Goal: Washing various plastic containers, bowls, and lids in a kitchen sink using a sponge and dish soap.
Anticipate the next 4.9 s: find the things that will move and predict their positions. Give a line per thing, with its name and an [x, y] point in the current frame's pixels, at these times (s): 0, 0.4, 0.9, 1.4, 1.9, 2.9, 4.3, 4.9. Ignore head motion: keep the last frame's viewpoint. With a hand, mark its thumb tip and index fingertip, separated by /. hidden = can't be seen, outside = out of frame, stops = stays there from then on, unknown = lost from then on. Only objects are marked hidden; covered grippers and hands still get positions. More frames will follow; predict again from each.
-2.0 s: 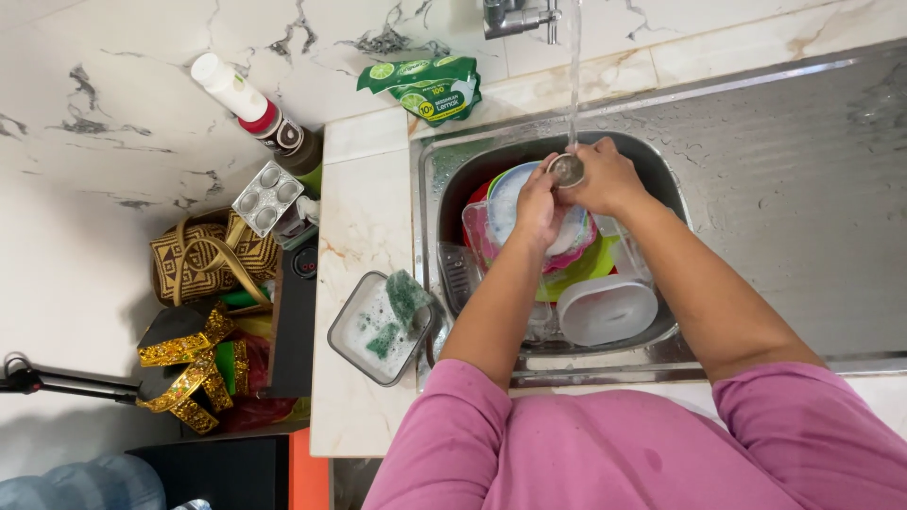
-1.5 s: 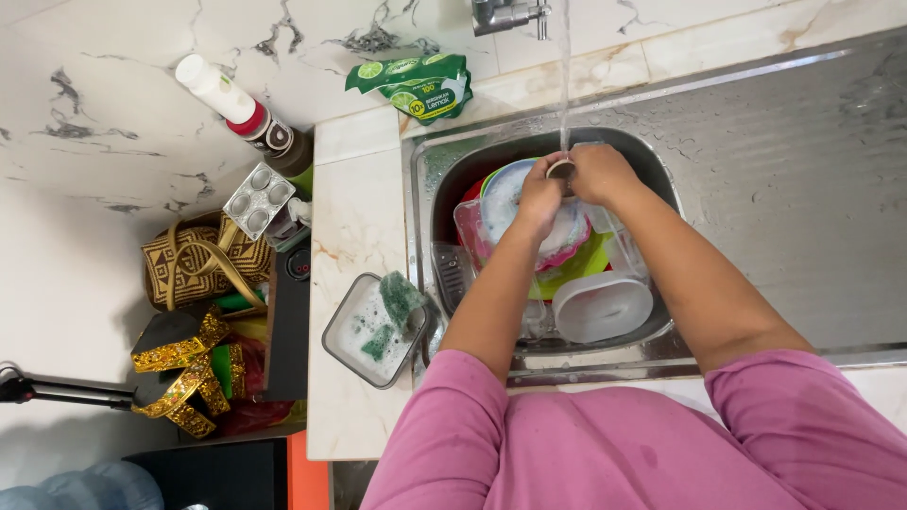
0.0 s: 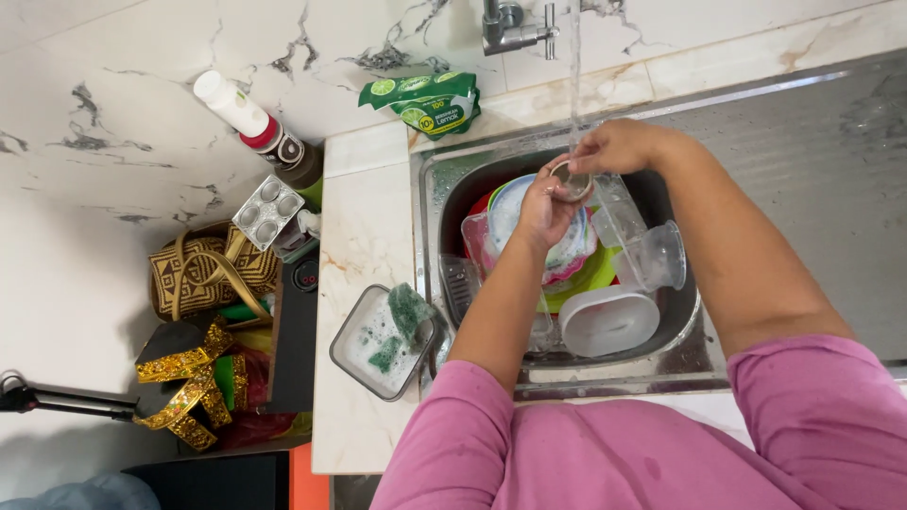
small beige cup: [570, 180] [581, 213] [556, 242] [564, 262] [584, 266] outside hidden hidden
round clear plastic container: [659, 258] [659, 258] [659, 258] [659, 258] [659, 258] [659, 258] [487, 283] [529, 243]
green scouring sponge: [408, 310] [408, 310] [408, 310] [408, 310] [408, 310] [408, 310] [413, 301] [541, 208]
chrome faucet handle: [548, 31] [551, 39] [557, 49] hidden hidden hidden hidden hidden
left hand: [564, 188]/[568, 155] [586, 237]/[580, 190] [572, 267]/[561, 220] [575, 288]/[560, 233] [593, 297]/[585, 240] [570, 264]/[573, 242] [542, 276]/[541, 254] [532, 270]/[524, 239]
right hand: [577, 168]/[582, 157] [553, 51]/[555, 31] [561, 70]/[577, 74] [584, 213]/[568, 215] [613, 243]/[577, 243] outside [416, 290]/[410, 290] [523, 222]/[535, 205]

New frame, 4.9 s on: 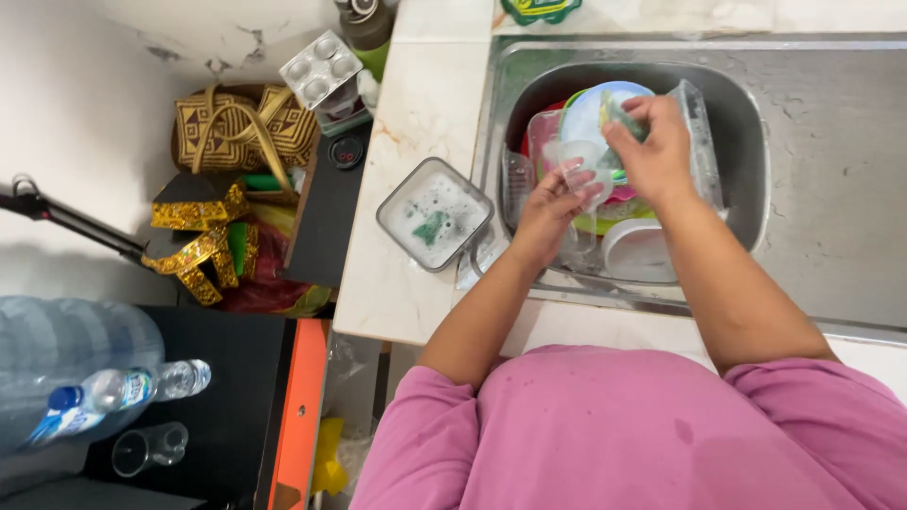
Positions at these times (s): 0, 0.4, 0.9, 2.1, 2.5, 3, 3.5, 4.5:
round clear plastic container: [578, 173] [603, 191] [590, 187] [592, 174] [608, 179] [605, 153] [583, 156] [610, 150]
green scouring sponge: [621, 120] [627, 154] [616, 170] [620, 162] [659, 122] [642, 108] [612, 139] [652, 100]
left hand: [582, 196]/[581, 162] [605, 188]/[615, 169] [592, 188]/[603, 157] [596, 202]/[609, 174] [603, 218]/[617, 174] [598, 180]/[610, 167] [586, 167]/[597, 153] [596, 165]/[611, 155]
right hand: [594, 136]/[611, 119] [621, 128]/[631, 132] [601, 156]/[608, 142] [601, 158]/[608, 120] [645, 106]/[633, 117] [622, 127]/[615, 109] [583, 152]/[586, 121] [633, 116]/[632, 108]

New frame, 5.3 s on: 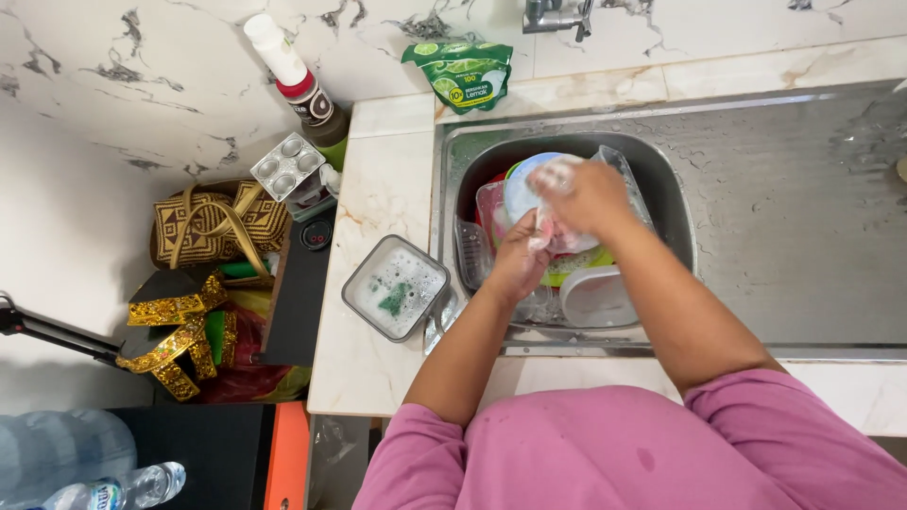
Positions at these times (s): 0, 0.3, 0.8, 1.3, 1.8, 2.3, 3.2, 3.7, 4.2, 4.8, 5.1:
round clear plastic container: [561, 220] [527, 210] [528, 218] [536, 201] [536, 216] [545, 227] [518, 212] [525, 208] [532, 217] [528, 214] [525, 212]
green scouring sponge: [553, 178] [530, 206] [525, 215] [577, 183] [536, 192] [538, 185] [530, 220] [532, 220] [533, 200] [528, 216] [529, 213]
left hand: [545, 227]/[552, 210] [530, 209]/[538, 195] [523, 209]/[533, 196] [497, 199]/[521, 184] [531, 218]/[539, 204] [542, 224]/[547, 202] [497, 211]/[511, 185] [508, 216]/[518, 181] [517, 212]/[527, 177] [506, 208]/[517, 177] [505, 208]/[515, 179]
right hand: [537, 182]/[539, 177] [519, 215]/[526, 191] [527, 210]/[534, 189] [567, 188]/[578, 159] [532, 202]/[521, 191] [535, 187]/[527, 176] [532, 223]/[533, 206] [526, 248]/[511, 227] [530, 224]/[527, 209] [516, 287]/[518, 222] [517, 290]/[512, 232]

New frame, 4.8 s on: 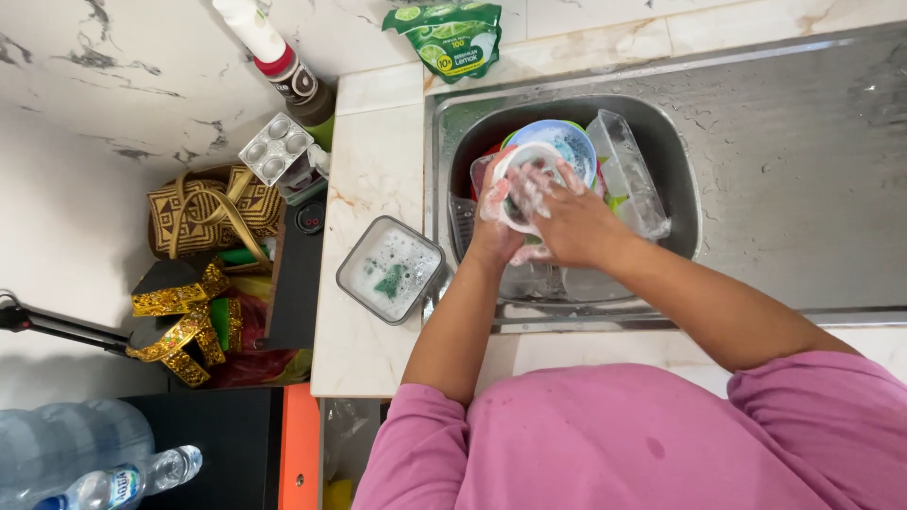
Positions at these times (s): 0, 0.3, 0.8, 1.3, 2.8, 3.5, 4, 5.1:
round clear plastic container: [527, 186] [524, 183] [525, 188] [526, 197] [532, 185] [549, 187] [546, 190] [531, 174]
green scouring sponge: [527, 188] [529, 185] [526, 188] [529, 197] [528, 186] [540, 190] [544, 184] [565, 128]
left hand: [503, 180]/[514, 147] [502, 181]/[512, 149] [510, 180]/[515, 148] [509, 190]/[513, 159] [507, 180]/[525, 162] [512, 180]/[532, 164] [516, 177]/[532, 162] [493, 181]/[513, 167]
right hand: [517, 262]/[516, 195] [518, 266]/[511, 205] [537, 253]/[520, 196] [551, 229]/[518, 205] [544, 208]/[537, 194] [542, 207]/[541, 195] [552, 204]/[555, 192] [558, 144]/[568, 131]

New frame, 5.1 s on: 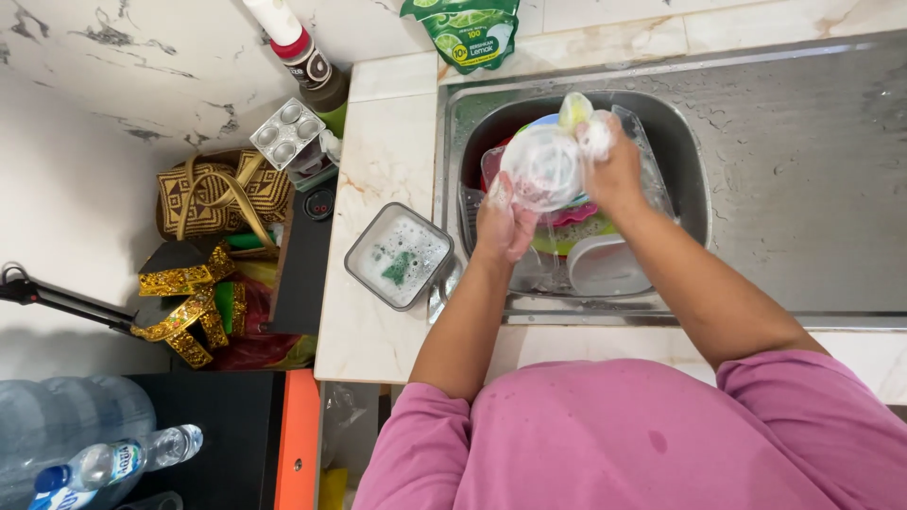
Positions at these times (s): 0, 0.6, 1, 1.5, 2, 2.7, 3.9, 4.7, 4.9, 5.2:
round clear plastic container: [543, 167] [506, 188] [518, 189] [554, 160] [564, 134] [566, 102] [601, 106] [600, 137] [600, 130] [608, 146]
green scouring sponge: [581, 120] [496, 148] [424, 262] stops
left hand: [504, 173]/[525, 159] [488, 189]/[495, 173] [475, 203]/[478, 177] [533, 167]/[535, 148] [544, 140]/[547, 123] [575, 115]/[578, 84] [579, 79]/[586, 77] [569, 118]/[577, 111] [557, 123]/[577, 124] [555, 133]/[576, 137]
right hand: [572, 137]/[583, 125] [510, 179]/[499, 147] [432, 238]/[412, 201] [590, 1]/outside outside [582, 72]/[578, 68] [631, 84]/[616, 113] [622, 130]/[617, 119] [627, 127]/[623, 115] [643, 122]/[639, 99]

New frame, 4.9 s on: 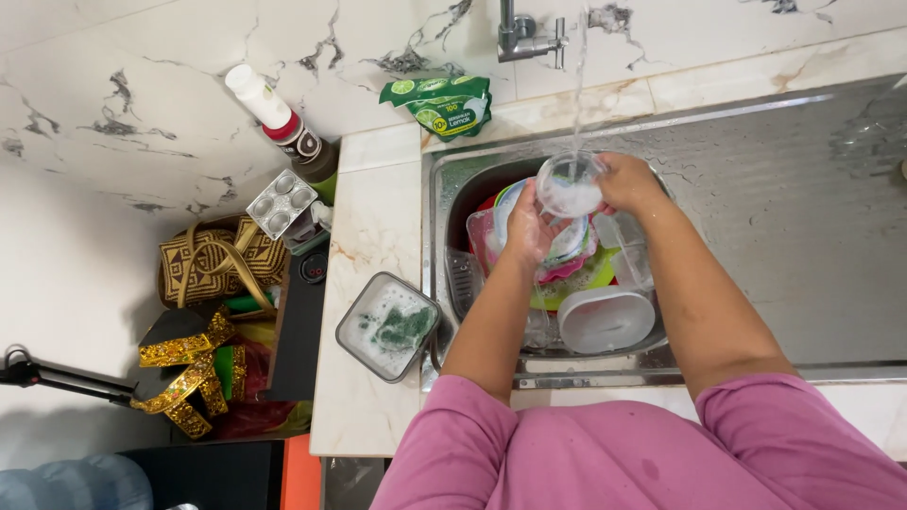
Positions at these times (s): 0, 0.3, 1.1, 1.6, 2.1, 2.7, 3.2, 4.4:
round clear plastic container: [571, 186] [580, 201] [558, 180] [571, 181] [564, 159] [556, 184] [557, 179] [552, 205]
left hand: [530, 182]/[550, 181] [529, 191]/[551, 192] [549, 199]/[534, 178] [559, 187]/[548, 159] [550, 175]/[539, 154] [529, 161]/[568, 168] [555, 183]/[552, 158] [533, 201]/[529, 182]
right hand: [596, 182]/[592, 170] [609, 178]/[604, 157] [578, 169]/[581, 166] [589, 156]/[600, 149] [574, 147]/[580, 131] [560, 187]/[570, 183] [566, 200]/[560, 182] [562, 56]/[596, 42]

